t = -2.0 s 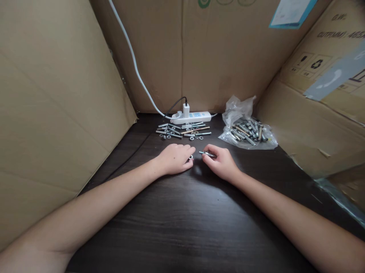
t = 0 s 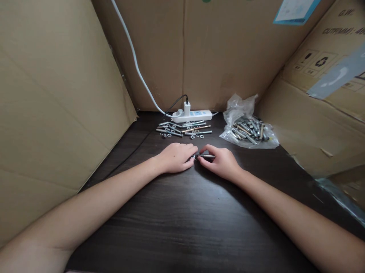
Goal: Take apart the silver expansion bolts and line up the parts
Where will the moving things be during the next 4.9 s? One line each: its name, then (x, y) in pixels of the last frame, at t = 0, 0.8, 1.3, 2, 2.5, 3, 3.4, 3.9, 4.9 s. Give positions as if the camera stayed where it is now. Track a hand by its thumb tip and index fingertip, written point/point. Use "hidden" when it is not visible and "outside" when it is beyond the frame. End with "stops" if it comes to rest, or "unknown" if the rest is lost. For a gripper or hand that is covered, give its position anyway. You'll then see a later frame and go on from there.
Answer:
silver expansion bolt: (207, 156) (210, 155) (209, 150) (204, 154) (208, 147) (204, 142) (204, 139) stops
silver bolt sleeve: hidden hidden (215, 151) (199, 153) (188, 142) (190, 140) stops
left hand: (194, 159)/(193, 157) (193, 157)/(196, 157) (191, 154)/(196, 151) (194, 156)/(194, 155) (182, 144)/(181, 145) (186, 141)/(185, 141) (186, 140)/(185, 140) (189, 140)/(187, 138) (185, 141)/(187, 138)
right hand: (200, 158)/(201, 155) (203, 159)/(203, 157) (210, 153)/(209, 156) (203, 156)/(203, 156) (211, 149)/(209, 148) (210, 144)/(207, 142) (209, 139)/(207, 139) (209, 142)/(206, 142) (202, 156)/(192, 157)

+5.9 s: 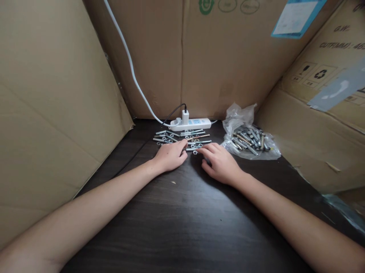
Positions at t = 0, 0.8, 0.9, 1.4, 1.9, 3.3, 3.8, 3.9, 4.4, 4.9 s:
silver expansion bolt: hidden hidden (238, 137) (203, 173) (207, 180) (209, 182) (210, 184) (210, 185) stops
silver bolt sleeve: hidden hidden hidden hidden (212, 181) (215, 183) (214, 186) (215, 187) stops
silver hex nut: hidden hidden hidden (199, 170) (200, 177) (201, 180) (202, 180) (202, 181) stops
left hand: (185, 152)/(186, 149) (185, 152)/(187, 148) (185, 153)/(188, 149) (197, 175)/(201, 169) (197, 185)/(201, 179) (199, 187)/(201, 183) (201, 184)/(200, 185) (201, 183)/(197, 187) (200, 189)/(205, 184) (205, 188)/(201, 188)
right hand: (206, 159)/(199, 151) (238, 139)/(240, 139) (237, 139)/(239, 137) (201, 174)/(199, 172) (203, 184)/(200, 182) (205, 187)/(203, 184) (204, 188)/(204, 184) (204, 189)/(203, 186) (207, 186)/(207, 185) (207, 190)/(207, 188)

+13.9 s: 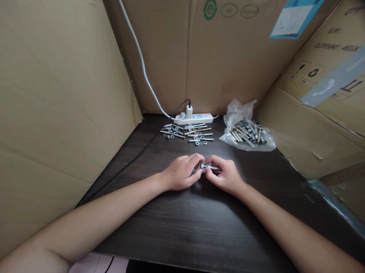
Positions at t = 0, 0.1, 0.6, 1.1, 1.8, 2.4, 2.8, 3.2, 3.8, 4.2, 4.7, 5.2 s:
silver expansion bolt: (210, 167) (211, 166) (210, 165) (209, 164) (207, 166) (211, 164) (212, 163) (210, 159) (203, 161) (205, 162) stops
silver bolt sleeve: (214, 168) (215, 168) (216, 167) (213, 166) (211, 167) (215, 165) (215, 164) (214, 160) (202, 161) (203, 162) (200, 162) (198, 164)
silver hex nut: (202, 165) (202, 165) (196, 162) (194, 164) stops
small spring washer: hidden hidden (206, 164) (202, 164) (197, 165) stops
flat silver washer: (207, 166) (208, 165) (208, 164) (203, 164) (199, 165) (197, 162) (203, 166) stops
left hand: (202, 171)/(203, 167) (203, 170)/(202, 167) (198, 166)/(196, 164) (196, 168)/(195, 165) (195, 168)/(196, 165) (195, 168)/(195, 165) (197, 167)/(201, 166) (191, 168)/(199, 163) (198, 162)/(198, 161) (199, 165)/(200, 163) (200, 165)/(202, 163) (199, 166)/(200, 165)
right hand: (206, 170)/(207, 170) (207, 170)/(207, 170) (206, 168)/(207, 168) (204, 168)/(202, 164) (202, 168)/(200, 164) (205, 166)/(204, 163) (207, 164)/(206, 163) (212, 163)/(209, 160) (205, 164)/(200, 161) (204, 165)/(202, 162) (207, 166)/(203, 162) (207, 168)/(205, 163)

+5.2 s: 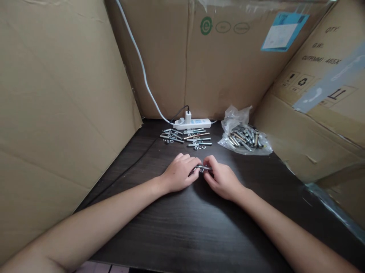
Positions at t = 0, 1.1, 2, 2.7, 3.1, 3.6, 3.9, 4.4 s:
silver expansion bolt: (205, 168) (212, 153) (210, 147) stops
silver bolt sleeve: (197, 168) (193, 152) (192, 147) hidden hidden hidden hidden hidden
silver hex nut: (193, 170) (193, 170) (193, 170) (193, 168) (193, 169) (195, 161) stops
small spring washer: (197, 169) (197, 169) (197, 169) hidden hidden hidden hidden (199, 160)
flat silver washer: (201, 170) (201, 170) (201, 170) (201, 170) (201, 170) (201, 170) (201, 165) (202, 159)
left hand: (198, 170)/(199, 169) (189, 153)/(188, 152) (192, 149)/(192, 147) stops
right hand: (206, 172)/(204, 167) (214, 156)/(212, 155) (209, 149)/(206, 147) (202, 166)/(194, 170) (201, 168)/(194, 171) (208, 160)/(199, 163) (206, 162)/(198, 163) (207, 159)/(199, 160)

